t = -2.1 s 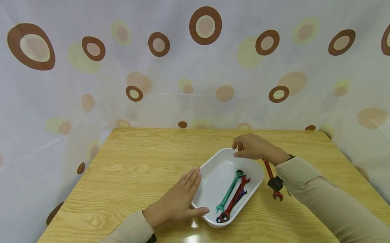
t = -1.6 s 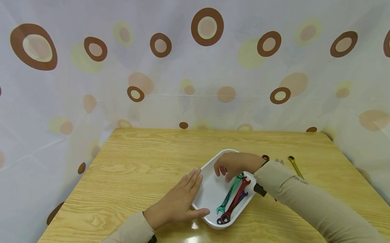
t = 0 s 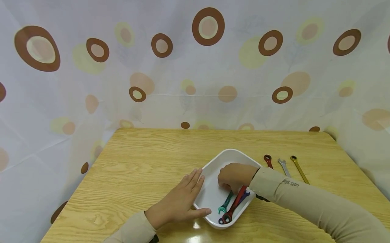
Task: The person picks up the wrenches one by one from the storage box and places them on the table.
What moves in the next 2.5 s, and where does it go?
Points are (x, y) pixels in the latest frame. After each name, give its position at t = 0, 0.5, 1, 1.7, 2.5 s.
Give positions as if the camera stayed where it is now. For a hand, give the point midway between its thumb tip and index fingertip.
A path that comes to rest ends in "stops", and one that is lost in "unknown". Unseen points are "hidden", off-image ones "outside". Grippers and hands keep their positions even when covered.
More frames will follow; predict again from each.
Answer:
green wrench: (231, 194) (232, 194) (230, 188) (236, 158) (294, 142)
right hand: (237, 187) (239, 189) (234, 186) (236, 159) (292, 141)

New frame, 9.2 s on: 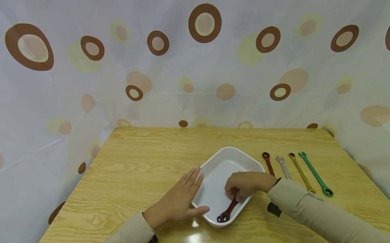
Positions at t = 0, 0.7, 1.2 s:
red wrench: (236, 197) (231, 185) (251, 163)
right hand: (239, 197) (234, 184) (252, 164)

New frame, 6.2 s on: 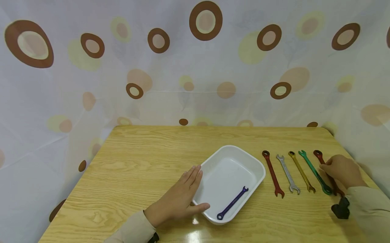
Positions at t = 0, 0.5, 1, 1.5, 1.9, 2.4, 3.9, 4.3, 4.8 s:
purple wrench: (233, 202) (233, 202) (233, 202) (233, 202) (231, 205) (230, 205) (226, 193) (240, 174) (280, 161)
right hand: (323, 167) (289, 153) (251, 165) (229, 191) (228, 203) (233, 203) (225, 192) (236, 173) (272, 155)

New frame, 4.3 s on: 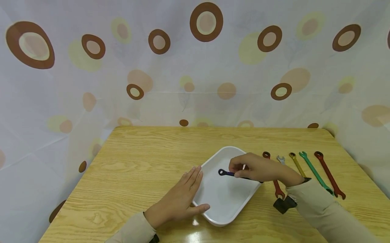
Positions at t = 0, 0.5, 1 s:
purple wrench: (240, 175) (280, 163) (320, 161)
right hand: (236, 174) (272, 156) (310, 151)

